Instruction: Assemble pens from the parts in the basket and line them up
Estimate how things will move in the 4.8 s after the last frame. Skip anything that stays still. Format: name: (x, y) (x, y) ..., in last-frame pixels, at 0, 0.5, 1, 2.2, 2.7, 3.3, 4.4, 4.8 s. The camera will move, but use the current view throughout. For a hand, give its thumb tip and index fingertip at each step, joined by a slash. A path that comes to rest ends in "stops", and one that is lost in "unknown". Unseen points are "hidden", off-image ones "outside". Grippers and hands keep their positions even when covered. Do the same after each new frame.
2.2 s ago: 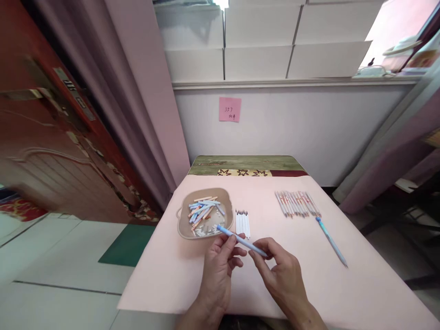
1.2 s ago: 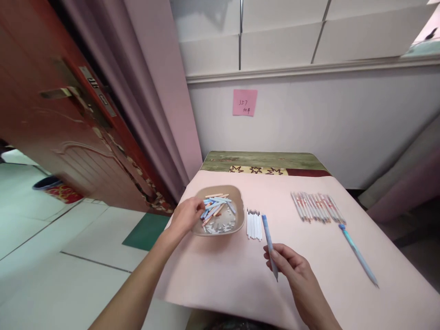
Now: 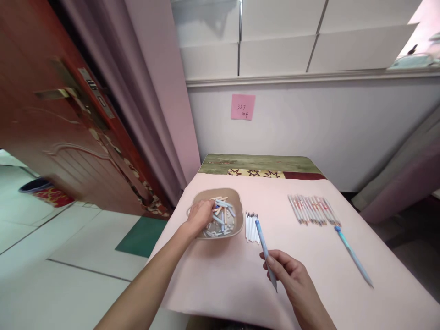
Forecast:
blue pen: (265, 254) (262, 255) (262, 259) (263, 247) (264, 224) (262, 217) (272, 224) (314, 245)
small blue pen topper: hidden hidden hidden hidden hidden (237, 198) (258, 204) (297, 216)
left hand: (212, 211)/(215, 212) (218, 215)/(218, 214) (220, 216)/(222, 213) (217, 208)/(219, 208) (217, 205)/(220, 205) (238, 194)/(236, 195) (264, 199)/(260, 199) (289, 231)/(282, 224)
right hand: (267, 257)/(260, 257) (265, 258)/(258, 263) (266, 262)/(258, 266) (265, 248)/(259, 252) (266, 220)/(261, 229) (266, 219)/(260, 219) (277, 232)/(279, 238) (324, 251)/(322, 255)

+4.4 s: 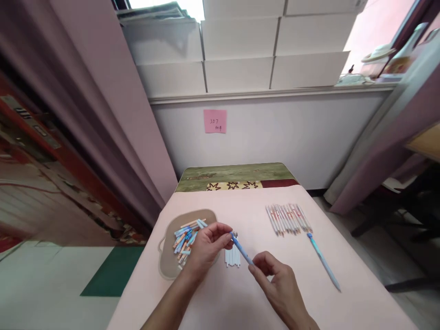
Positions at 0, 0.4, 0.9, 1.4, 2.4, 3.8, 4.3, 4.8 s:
blue pen: (246, 257) (287, 266) (315, 251) (322, 262) (324, 268) stops
small blue pen topper: (232, 235) (271, 235) (305, 232) (308, 236) stops
left hand: (234, 234)/(232, 232) (262, 265)/(257, 253) (266, 305)/(266, 305) (255, 311)/(258, 310) (182, 281)/(183, 267) unknown
right hand: (251, 266)/(254, 271) (296, 276)/(296, 279) (324, 263)/(326, 267) (319, 268)/(321, 269) (230, 266)/(237, 252) (240, 262)/(238, 259) stops

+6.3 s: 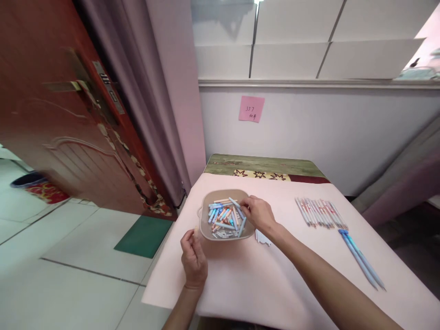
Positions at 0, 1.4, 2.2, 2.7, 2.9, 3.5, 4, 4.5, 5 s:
peach lower pen barrel: hidden (203, 231) (210, 239) (188, 232) (191, 231) hidden hidden (218, 203) (223, 206)
peach patterned upper pen barrel: hidden hidden hidden hidden hidden hidden hidden (229, 199) (240, 201)
small white pen plunger: hidden hidden (220, 232) (244, 210) (249, 208) (259, 203) (262, 202) (259, 202) (252, 205)
left hand: (196, 240)/(192, 231) (202, 240)/(199, 231) (210, 246)/(210, 238) (189, 238)/(193, 237) (192, 227)/(195, 223) (223, 208)/(224, 209) (233, 213)/(233, 215) (234, 199)/(231, 204) (241, 201)/(240, 203)
right hand: (244, 206)/(241, 207) (220, 224)/(220, 226) (224, 232)/(224, 236) (246, 210)/(246, 213) (250, 205)/(250, 208) (261, 200)/(261, 204) (266, 199)/(264, 203) (262, 201)/(262, 205) (258, 207)/(256, 209)

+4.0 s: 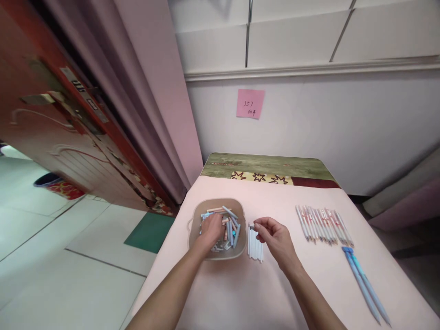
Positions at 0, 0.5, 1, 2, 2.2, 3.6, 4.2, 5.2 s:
peach lower pen barrel: hidden (203, 225) (206, 232) (176, 235) (175, 238) (199, 241) (208, 242) (192, 243)
peach patterned upper pen barrel: hidden (216, 221) (226, 226) (188, 217) (191, 222) (213, 230) (225, 236) (201, 228)
small white pen plunger: (252, 226) (248, 226) (237, 235) hidden hidden hidden hidden hidden
small white clicker piece: hidden hidden hidden hidden (222, 236) (221, 233) (233, 240) hidden
left hand: (225, 227)/(225, 229) (220, 222)/(219, 225) (227, 227)/(226, 228) (191, 220)/(190, 219) (189, 223)/(188, 224) (212, 226)/(212, 229) (226, 233)/(225, 237) (197, 224)/(196, 226)
right hand: (255, 224)/(255, 226) (251, 227)/(252, 228) (242, 240)/(241, 241) (241, 234)/(240, 236) (226, 232)/(224, 235) (224, 234)/(223, 235) (236, 242)/(235, 244) (244, 226)/(243, 227)

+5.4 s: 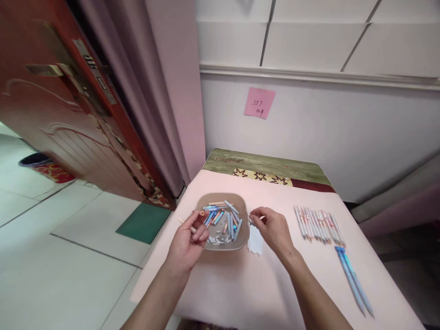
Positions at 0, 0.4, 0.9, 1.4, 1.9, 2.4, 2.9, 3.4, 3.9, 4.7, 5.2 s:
peach lower pen barrel: (188, 226) (207, 226) (229, 231) (236, 230) (237, 235) (248, 240) (254, 244) (259, 247) (260, 247) (266, 231) (267, 234)
peach patterned upper pen barrel: (201, 214) (221, 218) (242, 223) (251, 224) (251, 230) (262, 240) (270, 248) (274, 252) (277, 257) (240, 218) (240, 220)
white ink refill: hidden (261, 238) (275, 230) (290, 233) (275, 215) (270, 205) (261, 210) (258, 225) (256, 224) (254, 222) hidden
left hand: (201, 213)/(201, 215) (218, 216)/(218, 218) (241, 218)/(240, 222) (250, 221)/(249, 224) (253, 226)/(251, 232) (269, 239)/(264, 245) (277, 245)/(270, 251) (283, 249)/(276, 255) (283, 247)/(274, 251) (242, 216)/(244, 216) (247, 221)/(244, 219)
right hand: (254, 215)/(252, 217) (264, 239)/(267, 251) (272, 231)/(273, 239) (281, 234)/(277, 234) (282, 224)/(276, 216) (269, 199)/(271, 205) (256, 209)/(261, 212) (254, 236)/(262, 235) (263, 248)/(259, 245) (263, 231)/(260, 230) (265, 233)/(261, 229)

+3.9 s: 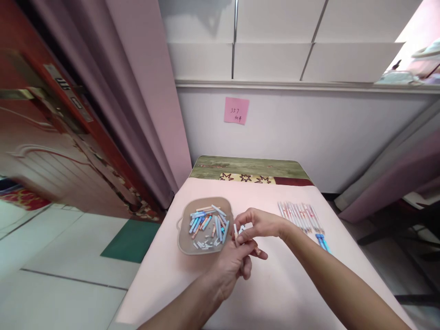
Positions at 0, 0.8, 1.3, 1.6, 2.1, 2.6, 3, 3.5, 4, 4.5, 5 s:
peach lower pen barrel: (238, 243) (245, 228) (246, 231) (248, 230) (250, 232) (249, 233) (250, 233) (248, 237) (244, 248) (245, 259) (252, 261)
peach patterned upper pen barrel: (254, 250) (222, 220) (222, 221) (223, 222) (226, 220) (226, 220) (228, 221) (229, 223) (232, 230) (234, 232) (244, 235)
left hand: (258, 240)/(253, 245) (224, 217)/(226, 218) (227, 221)/(226, 220) (228, 222)/(229, 222) (232, 220)/(233, 221) (234, 220)/(233, 220) (236, 222)/(235, 222) (238, 224)/(236, 224) (240, 233)/(240, 239) (243, 235)/(242, 243) (209, 213)/(211, 215)
right hand: (239, 243)/(237, 241) (241, 228)/(240, 228) (243, 230)/(240, 226) (243, 230)/(245, 222) (244, 232)/(249, 219) (247, 236)/(252, 229) (249, 238)/(253, 234) (250, 239)/(249, 239) (244, 251)/(242, 255) (244, 249)/(240, 260) (249, 254)/(247, 259)

